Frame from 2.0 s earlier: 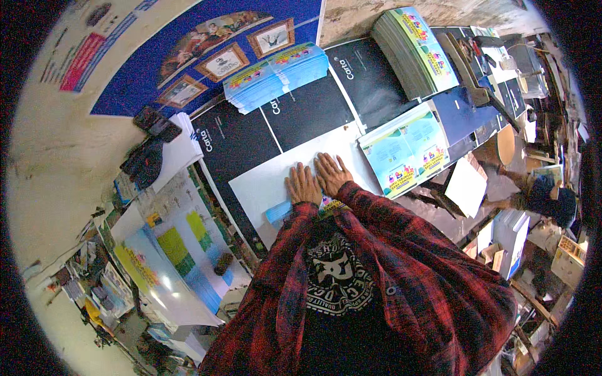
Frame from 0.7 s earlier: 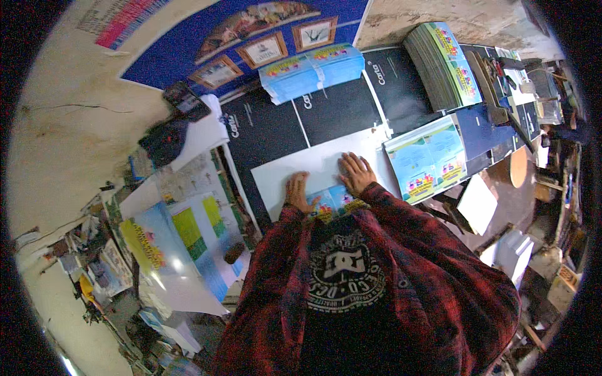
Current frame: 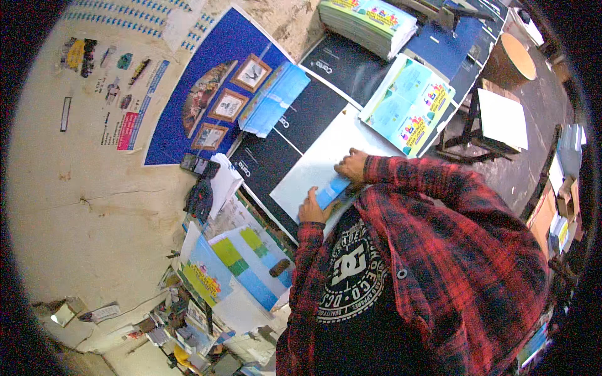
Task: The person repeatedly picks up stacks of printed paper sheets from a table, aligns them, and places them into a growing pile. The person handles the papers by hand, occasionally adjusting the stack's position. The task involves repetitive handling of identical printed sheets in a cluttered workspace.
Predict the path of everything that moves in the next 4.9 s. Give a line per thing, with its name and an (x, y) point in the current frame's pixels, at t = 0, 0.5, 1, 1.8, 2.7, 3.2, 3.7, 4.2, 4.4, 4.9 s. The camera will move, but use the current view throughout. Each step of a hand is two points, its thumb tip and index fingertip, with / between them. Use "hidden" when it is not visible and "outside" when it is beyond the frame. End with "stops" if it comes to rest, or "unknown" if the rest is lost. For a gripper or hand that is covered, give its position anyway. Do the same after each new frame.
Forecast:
stack of folded blue printed covers: (332, 191) (339, 187) (345, 185) (336, 185) (300, 148) (303, 115) (296, 112) stops
stack of colorful printed covers: (407, 104) (407, 104) (407, 104) (407, 104) (407, 104) (407, 104) (407, 104) (406, 108) (405, 112) (392, 107)
left hand: (335, 202)/(314, 192) (320, 219)/(306, 207) (319, 223)/(307, 211) (322, 215)/(299, 206) (259, 205)/(228, 205) (297, 238)/(284, 231) (289, 223)/(278, 216) (368, 154)/(370, 155) (401, 149)/(392, 137) (368, 145)/(369, 142)
right hand: (349, 177)/(343, 169) (371, 164)/(364, 152) (378, 168)/(368, 147) (376, 156)/(357, 141) (314, 150)/(315, 136) (308, 108)/(318, 115) (309, 120)/(323, 116) (422, 71)/(434, 73) (421, 78)/(434, 80) (408, 80)/(409, 72)

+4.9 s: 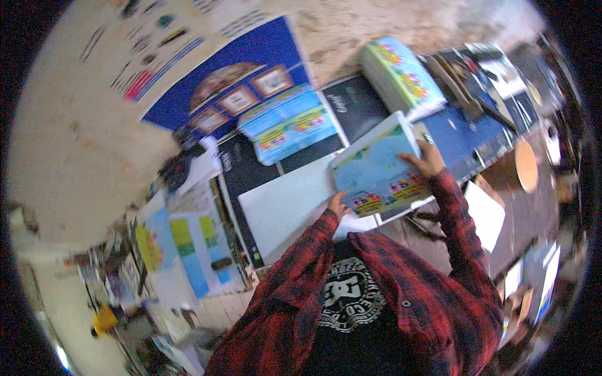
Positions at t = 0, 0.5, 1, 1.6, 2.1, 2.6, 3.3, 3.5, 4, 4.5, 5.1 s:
stack of colorful printed covers: (379, 169) (339, 205) (342, 198) (316, 209) (324, 245) (331, 247) (335, 249) (329, 208) (324, 210) (322, 221) (319, 218)
left hand: (343, 193)/(345, 190) (324, 209)/(326, 206) (315, 237)/(311, 230) (292, 239)/(272, 230) (291, 271)/(283, 259) (288, 253)/(284, 239) (291, 255)/(288, 243) (291, 242)/(288, 237) (319, 222)/(322, 217) (317, 222)/(317, 218) (317, 223)/(310, 220)
right hand: (403, 157)/(407, 149) (351, 246)/(347, 231) (362, 193)/(361, 183) (332, 216)/(342, 198) (331, 227)/(329, 212) (334, 229)/(333, 216) (343, 224)/(341, 215) (341, 221)/(343, 213) (325, 242)/(320, 220) (293, 201)/(288, 188) (322, 223)/(317, 208)

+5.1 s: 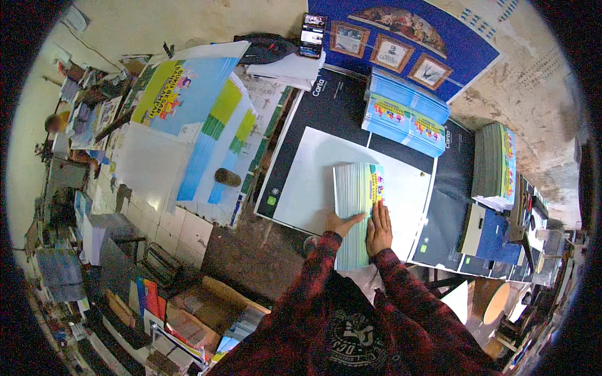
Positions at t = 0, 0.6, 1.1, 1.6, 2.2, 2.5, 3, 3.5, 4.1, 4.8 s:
stack of colorful printed covers: (358, 214) (360, 217) (356, 217) (344, 215) (351, 206) (357, 210) (368, 210) (369, 213) (369, 212) (344, 209)
stack of white-backed creased sheets: hidden hidden hidden (381, 214) (384, 212) (390, 210) (380, 212) (394, 208) (393, 211) (452, 220)
left hand: (362, 219)/(352, 209) (361, 215)/(352, 205) (361, 217)/(350, 210) (334, 200)/(335, 203) (359, 206)/(333, 197) (353, 203)/(332, 193) (384, 212)/(366, 209) (377, 212)/(357, 208) (372, 218)/(357, 204) (343, 211)/(333, 199)
right hand: (371, 223)/(377, 206) (383, 224)/(389, 212) (381, 189)/(386, 173) (390, 210)/(384, 207) (373, 216)/(396, 213) (383, 216)/(394, 216) (380, 223)/(380, 214) (382, 222)/(396, 210) (387, 224)/(394, 218) (456, 230)/(461, 224)

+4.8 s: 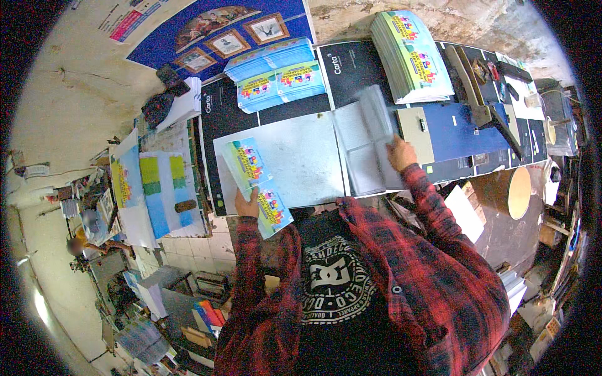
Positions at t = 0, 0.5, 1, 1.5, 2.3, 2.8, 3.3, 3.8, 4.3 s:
stack of colorful printed covers: (257, 186) (279, 177) (281, 175) (286, 170) (297, 169) (298, 168) (287, 174) (298, 168) (298, 167)
left hand: (255, 189)/(246, 184) (277, 180)/(278, 178) (269, 179)/(280, 179) (279, 177)/(282, 176) (285, 177)/(285, 172) (288, 169)/(290, 172) (275, 179)/(276, 174) (282, 167)/(287, 168) (288, 168)/(288, 167)
right hand: (385, 146)/(392, 137) (301, 173)/(312, 159) (286, 178)/(293, 175) (296, 172)/(306, 164) (312, 165)/(321, 159) (299, 167)/(317, 151) (321, 167)/(323, 149) (311, 165)/(325, 148) (313, 159)/(329, 147)

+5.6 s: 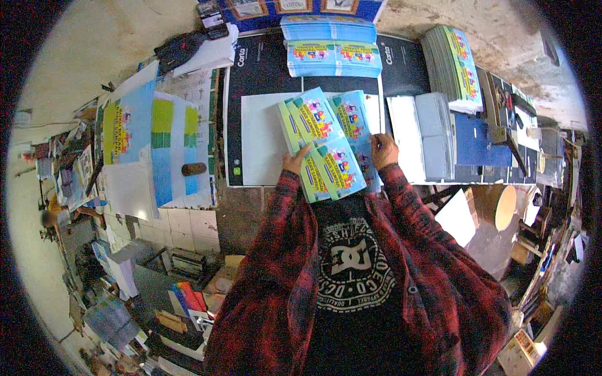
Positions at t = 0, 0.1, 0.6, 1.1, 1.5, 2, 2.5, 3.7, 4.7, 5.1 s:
left hand: (306, 151)/(309, 147) (303, 150)/(308, 146) (303, 150)/(304, 146) (310, 150)/(309, 146) (318, 148)/(318, 143) (319, 141)/(316, 146) (323, 148)/(320, 144) (311, 148)/(312, 145) (316, 138)/(318, 148) (318, 145)/(320, 143)
right hand: (368, 141)/(375, 142) (364, 144)/(374, 144) (392, 132)/(397, 130) (354, 140)/(360, 125) (364, 143)/(371, 129) (346, 148)/(355, 144) (350, 147)/(356, 140) (358, 146)/(357, 135) (343, 149)/(364, 128) (356, 146)/(358, 134)

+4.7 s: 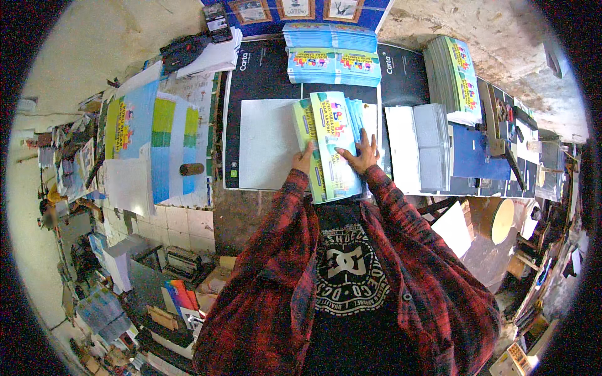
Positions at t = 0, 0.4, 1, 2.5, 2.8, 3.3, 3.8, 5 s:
stack of colorful printed covers: (329, 148) (324, 150) (324, 150) (337, 144) (330, 146) (332, 147) (340, 143) (316, 148)
left hand: (312, 143)/(314, 153) (314, 149)/(317, 148) (308, 148)/(311, 147) (330, 137)/(328, 139) (321, 141)/(322, 140) (306, 135)/(317, 139) (324, 133)/(321, 133) (304, 159)/(305, 151)
right hand: (339, 155)/(362, 135) (352, 152)/(355, 141) (352, 151)/(360, 134) (348, 145)/(355, 140) (353, 142)/(358, 138) (348, 144)/(362, 139) (352, 142)/(358, 133) (319, 154)/(330, 129)

